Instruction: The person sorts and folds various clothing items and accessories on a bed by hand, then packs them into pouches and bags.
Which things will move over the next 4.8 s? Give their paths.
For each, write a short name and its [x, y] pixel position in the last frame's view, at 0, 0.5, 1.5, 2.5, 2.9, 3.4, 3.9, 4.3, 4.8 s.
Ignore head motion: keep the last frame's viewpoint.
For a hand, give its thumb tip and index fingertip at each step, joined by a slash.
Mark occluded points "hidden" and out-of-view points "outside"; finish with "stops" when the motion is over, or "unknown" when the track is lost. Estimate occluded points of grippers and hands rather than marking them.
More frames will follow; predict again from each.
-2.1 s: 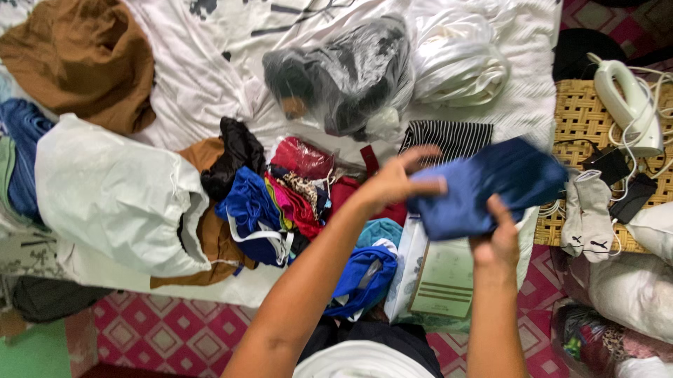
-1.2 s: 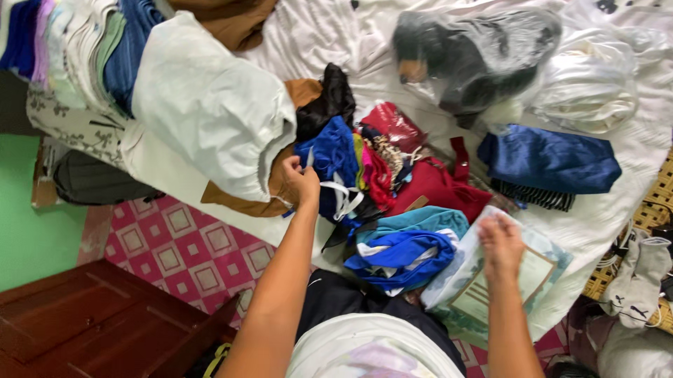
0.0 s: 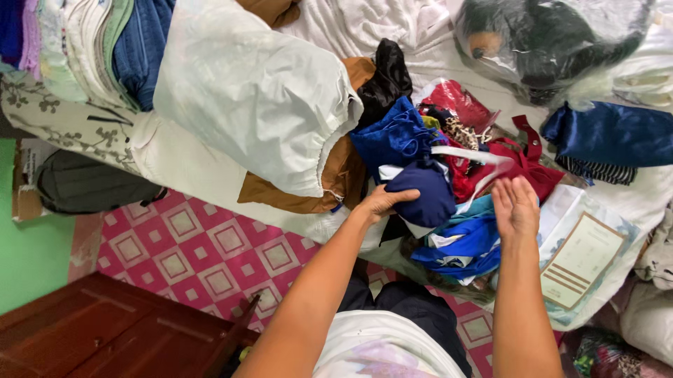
navy bikini top with white straps: [421, 193] [436, 237] outside [576, 287] [514, 288] [508, 310] [444, 249] [440, 222] [440, 63]
left hand: [414, 194]/[411, 184] [419, 258]/[433, 232] [466, 263]/[470, 257] [477, 271]/[496, 267] [496, 295]/[504, 265] [492, 328]/[505, 290] [428, 267]/[428, 230] [446, 261]/[421, 192] [384, 110]/[371, 83]
right hand: [514, 179]/[514, 178] [473, 255]/[454, 216] outside [554, 305]/[557, 298] outside [545, 325]/[526, 275] [502, 279]/[489, 244] [445, 225]/[449, 199] [449, 62]/[465, 36]

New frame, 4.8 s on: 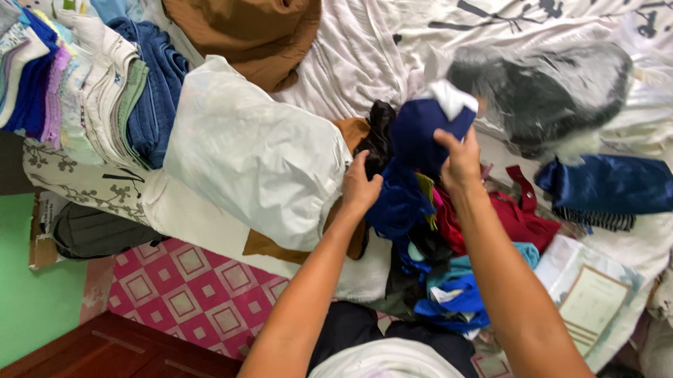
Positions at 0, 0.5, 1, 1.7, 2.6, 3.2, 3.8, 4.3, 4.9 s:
navy bikini top with white straps: [429, 128] [402, 81] stops
black satin garment: [379, 134] [383, 146] [421, 204] [457, 266] [482, 275] [468, 273] [458, 303] [463, 340] [491, 314]
left hand: [379, 171]/[366, 146] [374, 174]/[373, 172] [451, 280]/[452, 256] [434, 284]/[427, 277] [419, 308]/[391, 289] [465, 329]/[460, 308] outside/[478, 347] [456, 368]/[444, 308] [499, 325]/[508, 309]
right hand: [436, 134]/[450, 108] [420, 159]/[422, 147] [454, 228]/[442, 223] [506, 321]/[505, 298] [560, 333]/[544, 309] [491, 337]/[494, 319] [545, 361]/[513, 304] outside/[519, 363] [547, 361]/[523, 338]

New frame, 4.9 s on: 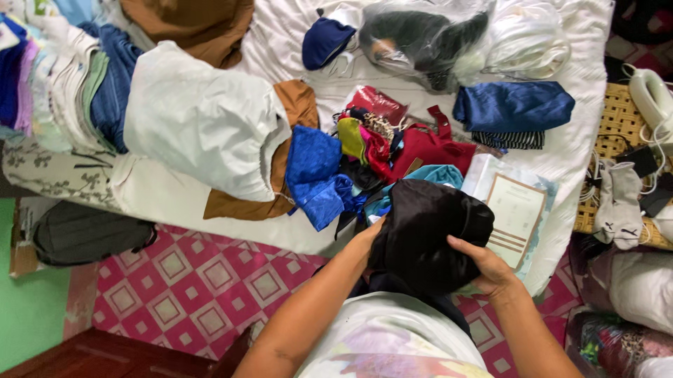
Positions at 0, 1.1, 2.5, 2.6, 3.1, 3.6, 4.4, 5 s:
black satin garment: [429, 235] [541, 47] stops
folded royal blue patterned cloth: [318, 173] [318, 173] [421, 140] [394, 178] [372, 211] [406, 187] [525, 109] [530, 103]
left hand: [413, 215]/[423, 206] [339, 155]/[330, 141] [347, 225]/[341, 193] [340, 231]/[353, 191] [337, 220]/[378, 199] [349, 190]/[393, 174] [453, 145]/[449, 142] [355, 210]/[354, 207]
right hand: [455, 238]/[442, 232] [481, 126]/[481, 121] [412, 191]/[428, 164] [395, 216]/[399, 193] [379, 249]/[386, 225] [420, 207]/[412, 194] [534, 130]/[541, 132] [407, 159]/[409, 151]

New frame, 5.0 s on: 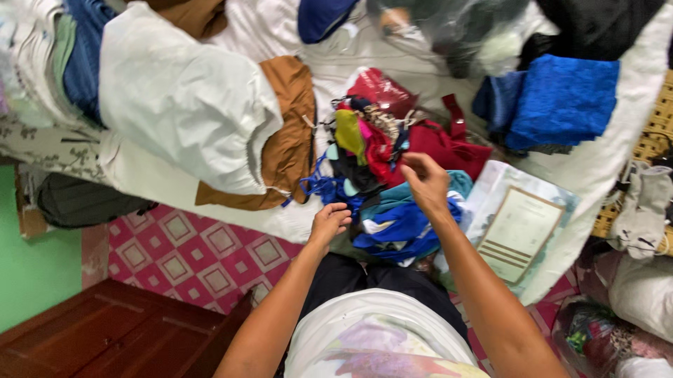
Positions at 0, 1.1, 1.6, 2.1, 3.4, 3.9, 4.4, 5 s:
yellow underwear: [350, 132] [374, 214] [448, 163] [449, 151] stops
pink and red underwear: [376, 152] [340, 238] [320, 193] [346, 258] [385, 243] [385, 243] hidden hidden
black and mint bikini top: [351, 171] [351, 171] [351, 171] [351, 171] [342, 173] [386, 206] [407, 212] [400, 208]
royal blue string bikini: [329, 189] [329, 189] [329, 189] [329, 189] [319, 199] [366, 241] [395, 247] [401, 253]
left hand: [345, 211]/[345, 206] [322, 198]/[362, 203] [327, 186]/[334, 176] [350, 259]/[352, 243] [304, 202]/[298, 191] [319, 209]/[318, 191] [369, 231]/[368, 212] [393, 253]/[391, 227]
right hand: [404, 167]/[406, 158] [377, 241]/[380, 208] [441, 185]/[446, 171] [353, 258]/[357, 241] [369, 198]/[363, 180] [436, 235]/[424, 223] [448, 229]/[468, 209] [415, 249]/[435, 213]

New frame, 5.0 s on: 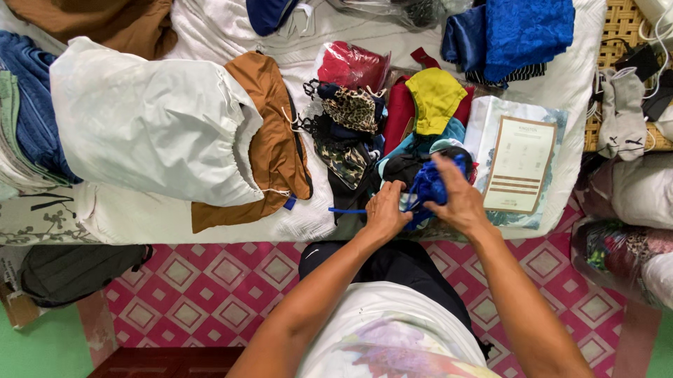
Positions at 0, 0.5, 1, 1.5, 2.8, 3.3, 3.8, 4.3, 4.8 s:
black and mint bikini top: [405, 168] [433, 172] [389, 179] stops
royal blue string bikini: [433, 184] [526, 199] [419, 169] [419, 163] stops
camouflage face mask: [345, 161] [345, 161] [345, 161] [345, 161] [355, 187] [356, 181] [352, 175] [454, 186] [467, 182]
black triangular cloth: [349, 200] [349, 200] [349, 200] [349, 200] [385, 180] [401, 171] [445, 174] [460, 151] [460, 151]
left hand: [411, 213]/[402, 188] [407, 181]/[403, 158] [368, 192]/[354, 172] [356, 198]/[356, 151] [319, 177]/[344, 165] [355, 182]/[352, 168] [350, 193]/[348, 159] [430, 203]/[436, 167] [360, 189]/[366, 177]
right hand: [433, 200]/[443, 157] [521, 214]/[509, 185] [408, 206]/[422, 160] [421, 199]/[450, 152] [391, 178]/[375, 167] [407, 182]/[384, 172] [451, 197]/[448, 190] [468, 190]/[484, 176] [471, 204]/[479, 191]

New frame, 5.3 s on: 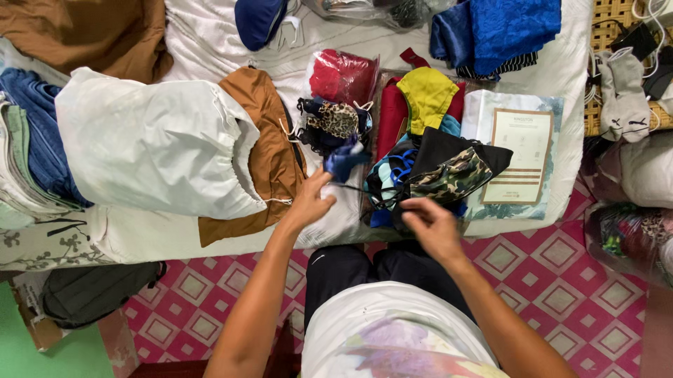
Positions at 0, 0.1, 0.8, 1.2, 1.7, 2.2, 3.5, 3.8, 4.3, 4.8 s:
blue satin ribbon garment: [344, 160] [344, 164] [348, 174] [359, 175] [425, 204] [447, 170] [450, 176] [469, 132] [487, 12] outside
gray face mask with loops: hidden hidden [377, 162] [461, 176] [468, 171] stops
left hand: [329, 200]/[335, 175] [333, 204]/[341, 176] [325, 206]/[344, 191] [346, 190]/[354, 185] [447, 232]/[440, 203] [374, 181]/[379, 174] [437, 198]/[435, 185] [473, 164]/[473, 126] [484, 93]/[481, 65] [444, 64]/[437, 44]
right hand: [404, 216]/[402, 204] [394, 218]/[392, 204] [385, 176]/[382, 159] [476, 183]/[475, 176] [429, 222]/[440, 190] [497, 175]/[504, 164] [459, 201]/[459, 168] [483, 141]/[479, 125] [515, 37]/[524, 25] [491, 26]/outside

